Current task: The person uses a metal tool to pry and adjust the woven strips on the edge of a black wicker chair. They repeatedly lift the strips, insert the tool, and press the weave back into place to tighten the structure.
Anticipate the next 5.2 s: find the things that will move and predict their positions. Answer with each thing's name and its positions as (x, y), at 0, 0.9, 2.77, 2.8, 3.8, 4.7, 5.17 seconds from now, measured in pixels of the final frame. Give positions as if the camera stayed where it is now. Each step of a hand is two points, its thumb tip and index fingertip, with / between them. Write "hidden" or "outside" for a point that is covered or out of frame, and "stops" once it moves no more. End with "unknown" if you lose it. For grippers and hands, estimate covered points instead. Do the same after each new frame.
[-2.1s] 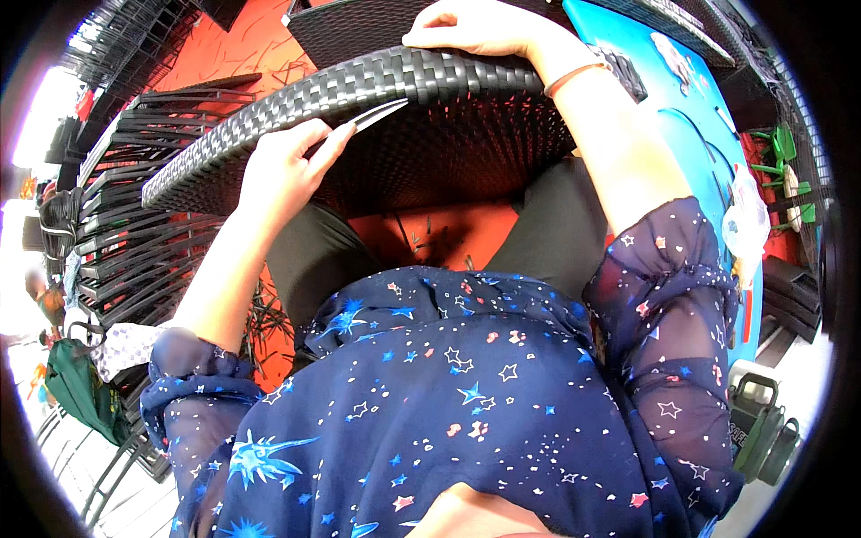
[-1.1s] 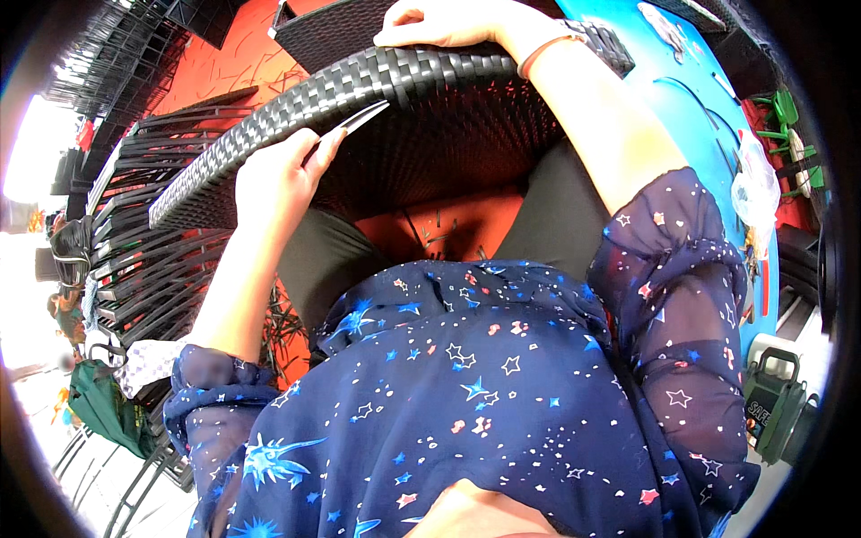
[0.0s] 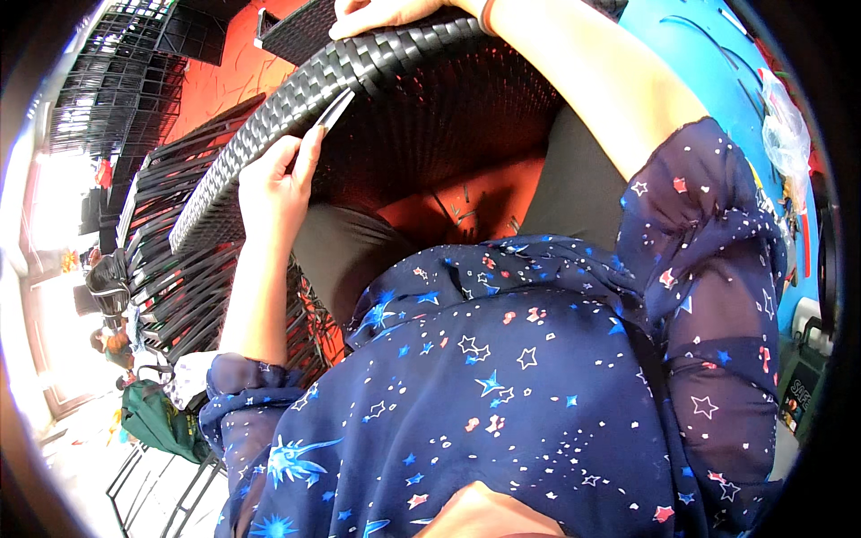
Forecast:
metal weaving tool: (323, 124) (367, 105) (356, 122) (353, 125) (283, 66) outside outside
black woven wicker chair panel: (377, 114) (343, 122) (379, 106) (376, 107) (377, 109) (347, 114) (364, 105)
left hand: (319, 136)/(306, 155) (360, 119)/(348, 134) (354, 139)/(330, 151) (348, 144)/(326, 155) (272, 101)/(276, 100) outside outside/(397, 7)
right hand: (338, 40)/(352, 32) (395, 23)/(389, 10) (336, 37)/(378, 31) (334, 38)/(377, 32) (320, 41)/(362, 34) outside outside

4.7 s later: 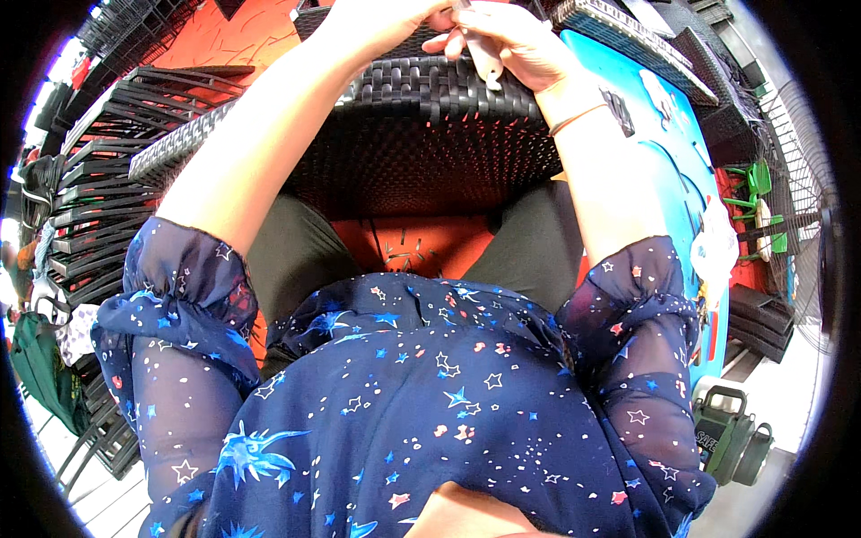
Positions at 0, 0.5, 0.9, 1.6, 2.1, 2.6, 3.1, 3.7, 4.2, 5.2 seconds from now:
metal weaving tool: (476, 48) (548, 54) (522, 177) (514, 160) (518, 139) (511, 136) (512, 140) (501, 164) (495, 163) (509, 156)
black woven wicker chair panel: (383, 128) (386, 126) (392, 133) (393, 128) (399, 129) (394, 130) (392, 132) (404, 141) (412, 137) (409, 135)
left hand: outside/(453, 16) (459, 30)/(457, 58) (453, 52)/(458, 64) (452, 54)/(461, 64) (452, 56)/(459, 66) (455, 60)/(461, 69) (460, 64)/(465, 71) (458, 88)/(460, 97) (456, 94)/(461, 90) (438, 143)/(451, 64)
right hand: (459, 9)/(437, 27) (537, 4)/outside (552, 209)/(537, 176) (532, 190)/(521, 165) (526, 145)/(535, 142) (497, 149)/(528, 146) (498, 150)/(525, 148) (506, 177)/(537, 174) (503, 176)/(528, 165) (516, 167)/(547, 166)

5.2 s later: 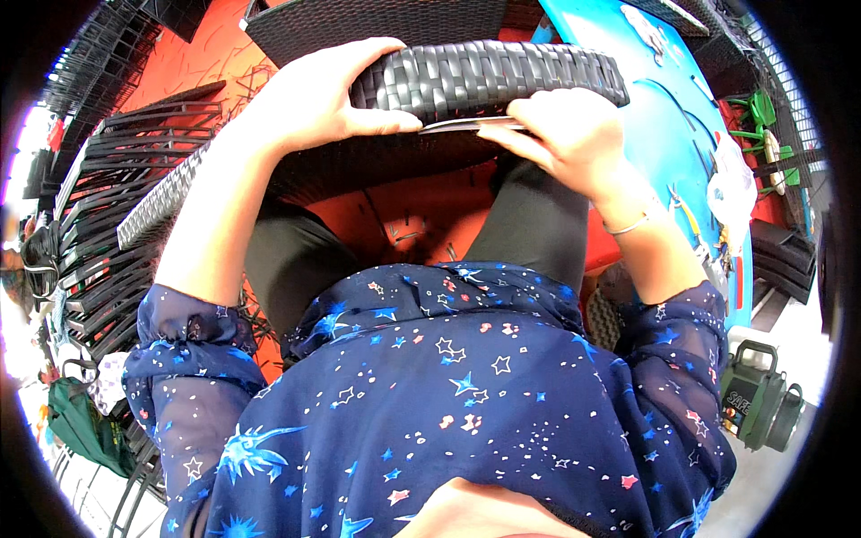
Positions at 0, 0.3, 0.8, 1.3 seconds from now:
metal weaving tool: (482, 124) (522, 107) (523, 98) (517, 85)
black woven wicker chair panel: (370, 124) (371, 114) (368, 103) (371, 96)
left hand: (402, 125)/(399, 40) (400, 101)/(399, 22) (399, 78)/(413, 11) (409, 63)/(424, 3)
right hand: (491, 134)/(526, 127) (530, 121)/(565, 121) (529, 110)/(557, 113) (523, 96)/(542, 96)

